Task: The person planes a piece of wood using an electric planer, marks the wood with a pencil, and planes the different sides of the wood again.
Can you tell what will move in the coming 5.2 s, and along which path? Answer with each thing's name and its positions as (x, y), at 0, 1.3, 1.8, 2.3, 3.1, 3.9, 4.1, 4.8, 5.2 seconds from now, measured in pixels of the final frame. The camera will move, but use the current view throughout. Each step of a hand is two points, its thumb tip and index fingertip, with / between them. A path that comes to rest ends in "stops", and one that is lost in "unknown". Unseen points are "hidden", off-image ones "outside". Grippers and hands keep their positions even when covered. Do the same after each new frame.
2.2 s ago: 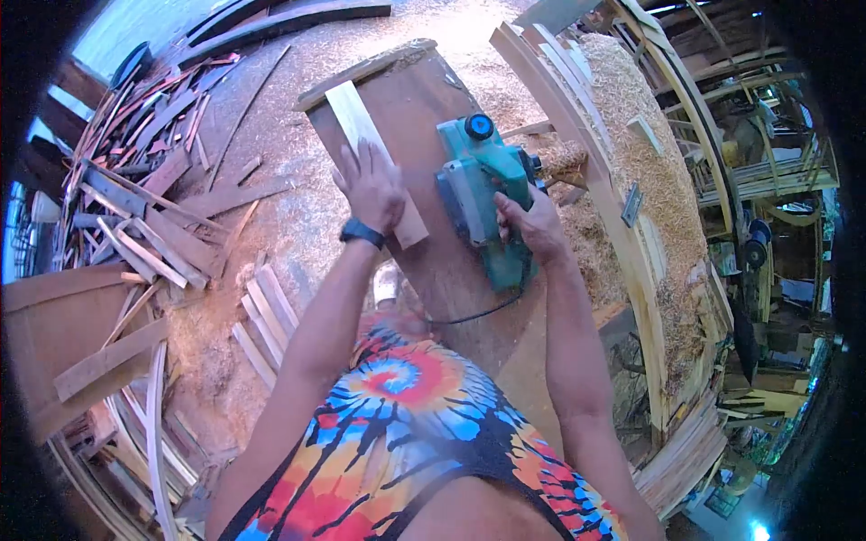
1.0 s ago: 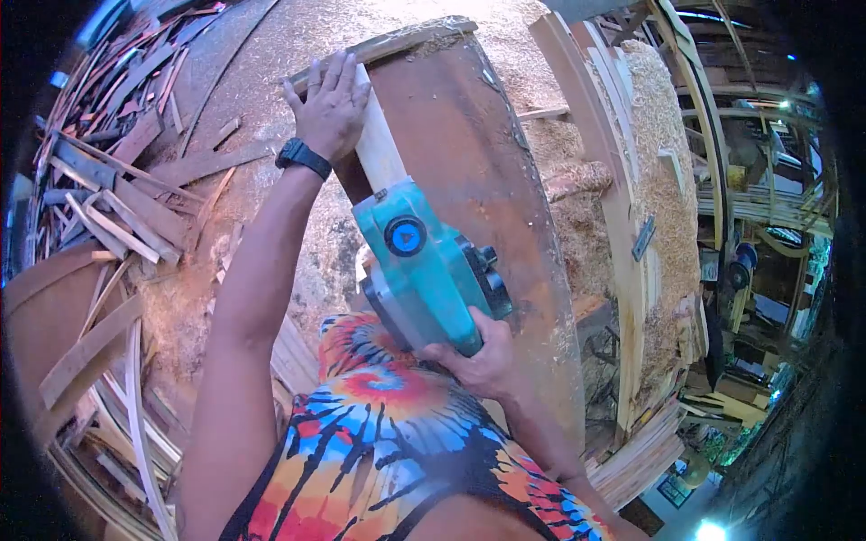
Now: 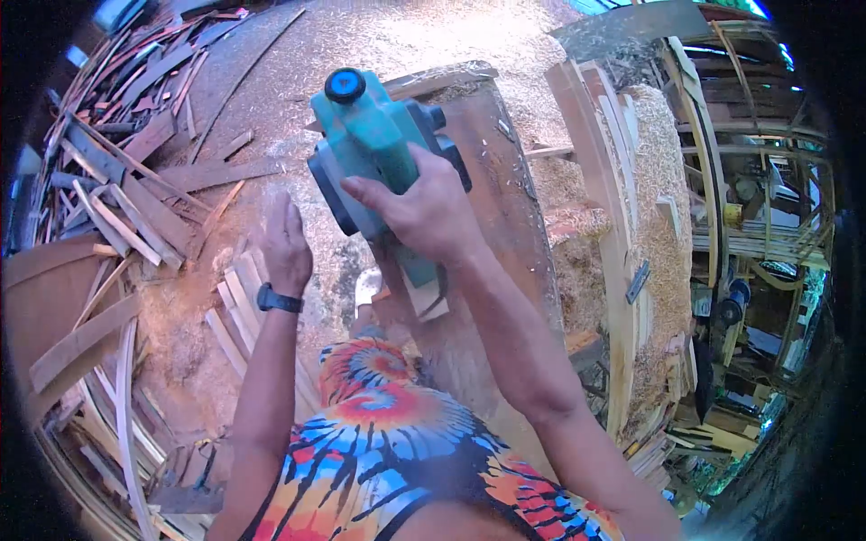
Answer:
green electric planer: (384, 160) (446, 356) (441, 336) (430, 311) (398, 226) (372, 141) (362, 112) (509, 228) (508, 233)
short pale wood piece: (417, 277) hidden (415, 232) (427, 249) (427, 249) (427, 249) (427, 249) (406, 227) (420, 268)
right hand: (363, 190)/(380, 168) (446, 424)/(462, 404) (441, 400)/(457, 382) (432, 371)/(453, 359) (404, 265)/(424, 255) (359, 149)/(379, 133) (340, 109)/(365, 89) (513, 251)/(526, 226) (534, 325)/(578, 294)

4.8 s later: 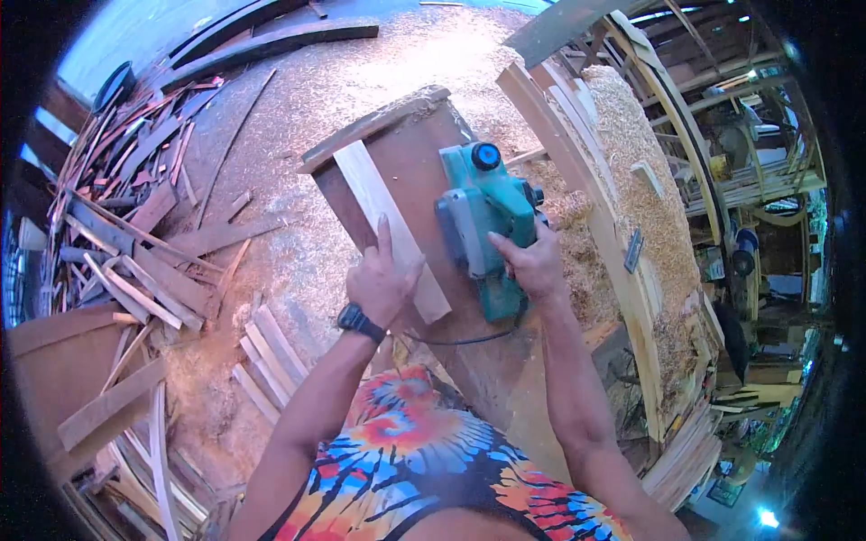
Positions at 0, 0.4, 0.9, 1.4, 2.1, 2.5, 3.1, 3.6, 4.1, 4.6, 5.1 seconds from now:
green electric planer: (490, 223) (491, 229) (491, 229) (491, 229) (491, 229) (491, 229) (491, 242) (465, 376) (428, 299) (359, 167) (466, 372)
short pale wood piece: (390, 230) (413, 266) (610, 474) (614, 497) (529, 453) (433, 271) (419, 286) (429, 315) (391, 301) stops
left hand: (416, 260)/(376, 215) (406, 266)/(365, 221) (537, 436)/(536, 381) (562, 447)/(560, 419) (493, 369)/(463, 343) (410, 241)/(365, 207) (371, 161)/(332, 134) (370, 159)/(340, 142) (294, 131)/(306, 138) (268, 143)/(284, 146) (358, 150)/(316, 133)
right hand: (490, 236)/(500, 214) (522, 295)/(554, 255) (522, 468)/(556, 414) (543, 496)/(569, 456) (480, 425)/(487, 393) (479, 357)/(492, 322) (514, 239)/(501, 247) (487, 425)/(482, 403) (438, 335)/(439, 324) (352, 110)/(355, 148) (496, 433)/(485, 408)

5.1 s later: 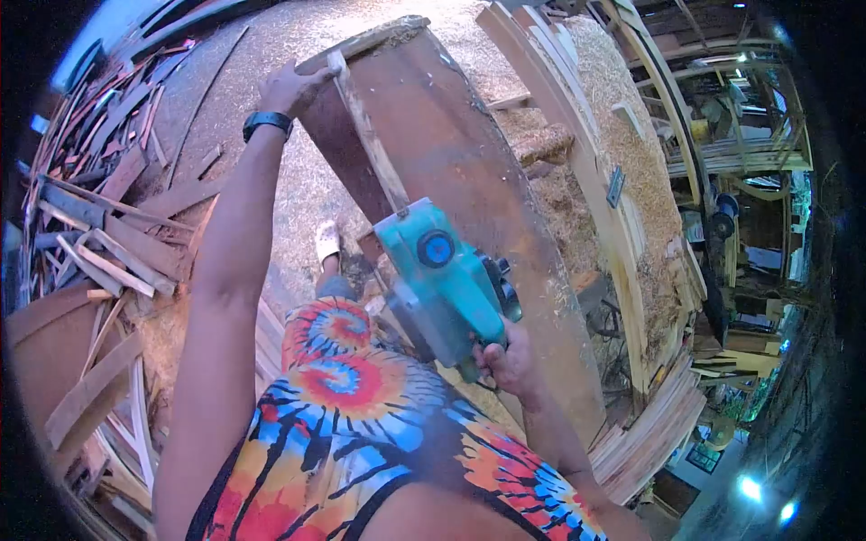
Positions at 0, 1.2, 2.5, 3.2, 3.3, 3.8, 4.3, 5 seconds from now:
green electric planer: (449, 291) (342, 72) (410, 166) (389, 79) (432, 115) (498, 205) stops
short pale wood piece: (374, 146) (374, 146) (374, 146) (374, 146) (374, 146) (387, 176) (457, 257) (453, 190)
left hand: (335, 71)/(291, 63) (262, 57)/(269, 71) (295, 41)/(288, 57) (281, 91)/(279, 87) (317, 122)/(314, 121) (404, 204)/(378, 170) (367, 154)/(376, 145) (331, 121)/(343, 103)
right hand: (490, 350)/(473, 329) (326, 24)/(335, 49) (406, 180)/(421, 179) (383, 50)/(398, 50) (438, 98)/(448, 96) (510, 212)/(514, 204) (504, 210)/(506, 203) (503, 211)/(511, 207)

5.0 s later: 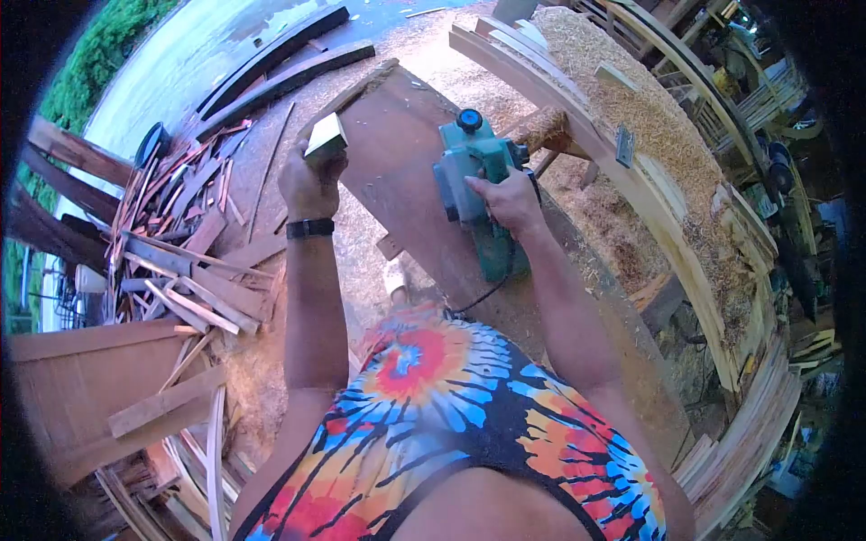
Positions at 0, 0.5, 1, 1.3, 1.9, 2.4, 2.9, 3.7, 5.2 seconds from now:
green electric planer: (480, 187) (479, 186) (480, 185) (481, 185) (482, 187) (476, 188) (478, 191) (477, 186) (423, 239)
short pale wood piece: (325, 139) (327, 138) (327, 134) (323, 131) (320, 131) (310, 134) (301, 139) (351, 172) (368, 172)
left hand: (302, 141)/(314, 130) (307, 137)/(321, 124) (304, 135)/(318, 120) (299, 134)/(318, 119) (288, 135)/(319, 117) (282, 137)/(319, 116) (283, 135)/(319, 116) (390, 181)/(347, 167) (336, 109)/(327, 104)
right hand: (468, 179)/(480, 177) (469, 179)/(479, 177) (468, 181)/(474, 176) (468, 182)/(476, 178) (468, 181)/(479, 179) (468, 179)/(479, 177) (469, 182)/(479, 180) (471, 182)/(482, 179) (433, 281)/(449, 262)

